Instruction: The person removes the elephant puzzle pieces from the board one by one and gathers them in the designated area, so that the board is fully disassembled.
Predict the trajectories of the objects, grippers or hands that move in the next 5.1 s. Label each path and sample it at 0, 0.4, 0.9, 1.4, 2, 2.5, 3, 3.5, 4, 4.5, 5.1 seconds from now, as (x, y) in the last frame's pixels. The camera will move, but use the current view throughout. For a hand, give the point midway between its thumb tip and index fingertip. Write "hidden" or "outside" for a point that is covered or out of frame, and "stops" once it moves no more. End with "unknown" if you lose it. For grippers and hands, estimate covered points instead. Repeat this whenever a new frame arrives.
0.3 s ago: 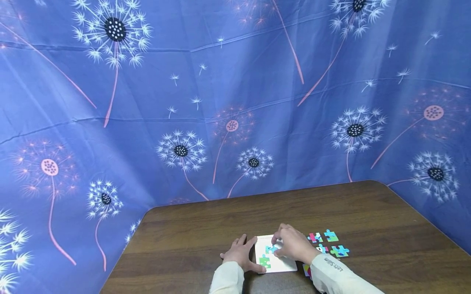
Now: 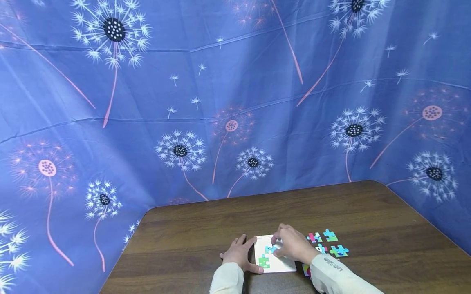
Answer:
light blue puzzle piece: (271, 249) (273, 249) (279, 250) (287, 249) (302, 253) (314, 257) (322, 265) (328, 270) stops
right hand: (278, 255) (279, 254) (285, 254) (294, 253) (309, 257) (320, 263) (331, 271) (337, 276) (337, 276) (332, 268) (299, 263)

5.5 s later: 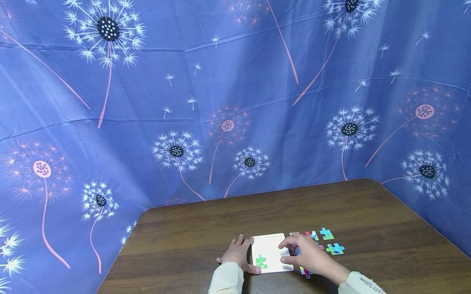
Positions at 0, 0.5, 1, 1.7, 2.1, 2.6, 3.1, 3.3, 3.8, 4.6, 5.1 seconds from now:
green corner puzzle piece: (261, 262) (261, 262) (261, 261) (265, 259) (268, 256) (274, 257) (285, 255) (292, 254) (313, 253) (340, 263) (343, 266)
right hand: (285, 259) (274, 260) (269, 266) (274, 265) (276, 263) (280, 263) (291, 261) (298, 260) (320, 260) (350, 268) (353, 272)

